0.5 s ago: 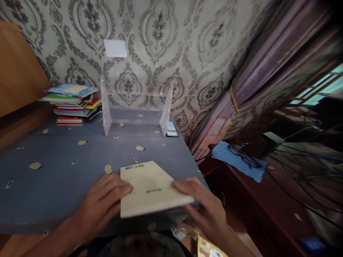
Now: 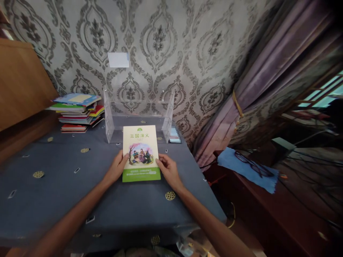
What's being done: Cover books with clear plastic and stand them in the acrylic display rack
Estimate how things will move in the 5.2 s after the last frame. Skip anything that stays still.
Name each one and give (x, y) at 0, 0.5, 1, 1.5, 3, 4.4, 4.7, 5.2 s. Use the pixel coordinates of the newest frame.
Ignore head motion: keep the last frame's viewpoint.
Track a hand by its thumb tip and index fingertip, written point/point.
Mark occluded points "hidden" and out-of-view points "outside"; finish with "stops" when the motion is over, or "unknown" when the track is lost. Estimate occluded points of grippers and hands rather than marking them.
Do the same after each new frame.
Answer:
cream and green illustrated book: (140, 153) (145, 163) stops
left hand: (130, 154)/(130, 156) (132, 162)/(132, 159) (133, 158)/(132, 158) (132, 149)/(133, 148) (133, 148)/(137, 146) (156, 181)/(167, 186) (155, 185)/(165, 186) (145, 193)/(155, 185)
right hand: (156, 160)/(153, 157) (159, 165)/(158, 165) (158, 162)/(156, 162) (155, 160)/(153, 155) (158, 145)/(153, 141) (157, 143)/(153, 139) (156, 145)/(152, 140) (155, 148)/(152, 141)

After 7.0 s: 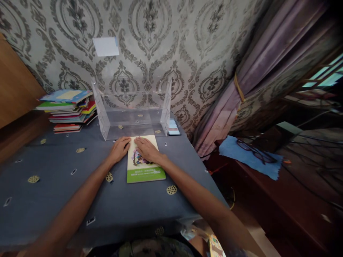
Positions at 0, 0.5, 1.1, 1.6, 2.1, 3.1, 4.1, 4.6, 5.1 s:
right hand: (136, 148)/(133, 141) (148, 146)/(147, 139) (149, 146)/(147, 138) (150, 166)/(147, 155) (152, 171)/(146, 161) (153, 187)/(155, 154) (155, 181)/(158, 151) (155, 180)/(157, 152) (161, 192)/(154, 176)

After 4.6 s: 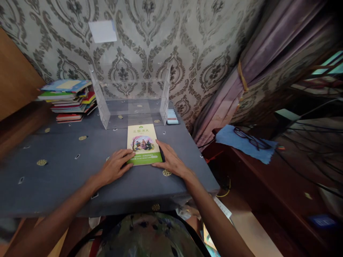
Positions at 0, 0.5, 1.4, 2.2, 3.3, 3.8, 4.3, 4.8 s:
left hand: (132, 163)/(137, 153) (133, 164)/(136, 156) (143, 137)/(145, 130) (143, 137)/(142, 130) (157, 163)/(163, 154) (158, 165)/(164, 159) (155, 156)/(159, 149) (135, 138)/(134, 131)
right hand: (153, 164)/(155, 139) (158, 174)/(152, 160) (146, 137)/(145, 129) (146, 137)/(146, 129) (154, 133)/(148, 128) (154, 133)/(149, 128) (153, 134)/(150, 129) (154, 135)/(150, 132)

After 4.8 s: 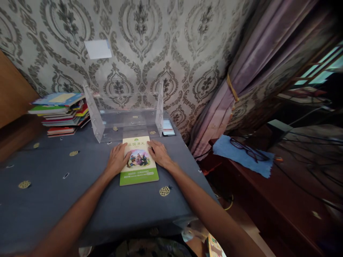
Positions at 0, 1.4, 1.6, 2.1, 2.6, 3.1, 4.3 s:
cream and green illustrated book: (138, 159) (138, 160) (132, 164) (129, 167) (129, 167) (128, 167) (140, 158)
left hand: (129, 152)/(128, 144) (133, 147)/(134, 143) (132, 149)/(134, 144) (152, 161)/(143, 151) (150, 156)/(146, 156) (151, 158)/(146, 156) (142, 184)/(141, 162)
right hand: (149, 148)/(145, 144) (152, 145)/(148, 142) (151, 143)/(148, 145) (154, 141)/(150, 139) (157, 138)/(152, 139) (154, 140)/(151, 145) (148, 144)/(144, 141)

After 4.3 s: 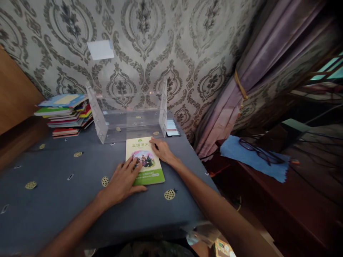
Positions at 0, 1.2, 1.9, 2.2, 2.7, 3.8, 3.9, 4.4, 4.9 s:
left hand: (146, 187)/(144, 164) (131, 153)/(131, 146) (129, 153)/(130, 146) (127, 152)/(129, 144) (130, 153)/(130, 145) (131, 155)/(131, 148) (131, 155)/(132, 148) (131, 156)/(132, 148) (137, 151)/(142, 144)
right hand: (152, 146)/(148, 142) (159, 180)/(153, 173) (146, 161)/(145, 152) (146, 161)/(145, 152) (147, 161)/(146, 152) (147, 161)/(146, 153) (147, 161)/(146, 153) (147, 161)/(146, 153) (151, 154)/(148, 147)

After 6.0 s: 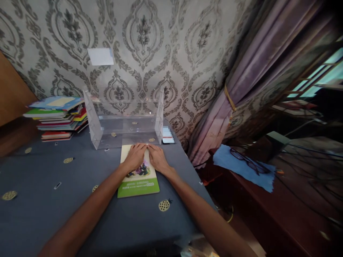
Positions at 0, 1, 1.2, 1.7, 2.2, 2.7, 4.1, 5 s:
left hand: (142, 152)/(148, 147) (143, 152)/(146, 149) (138, 152)/(141, 149) (125, 153)/(128, 149) stops
right hand: (151, 154)/(145, 146) (148, 152)/(146, 146) (148, 152)/(146, 145) (148, 152)/(146, 145) (148, 152)/(145, 147) (150, 155)/(145, 151) (153, 169)/(147, 164) (160, 197)/(150, 190)

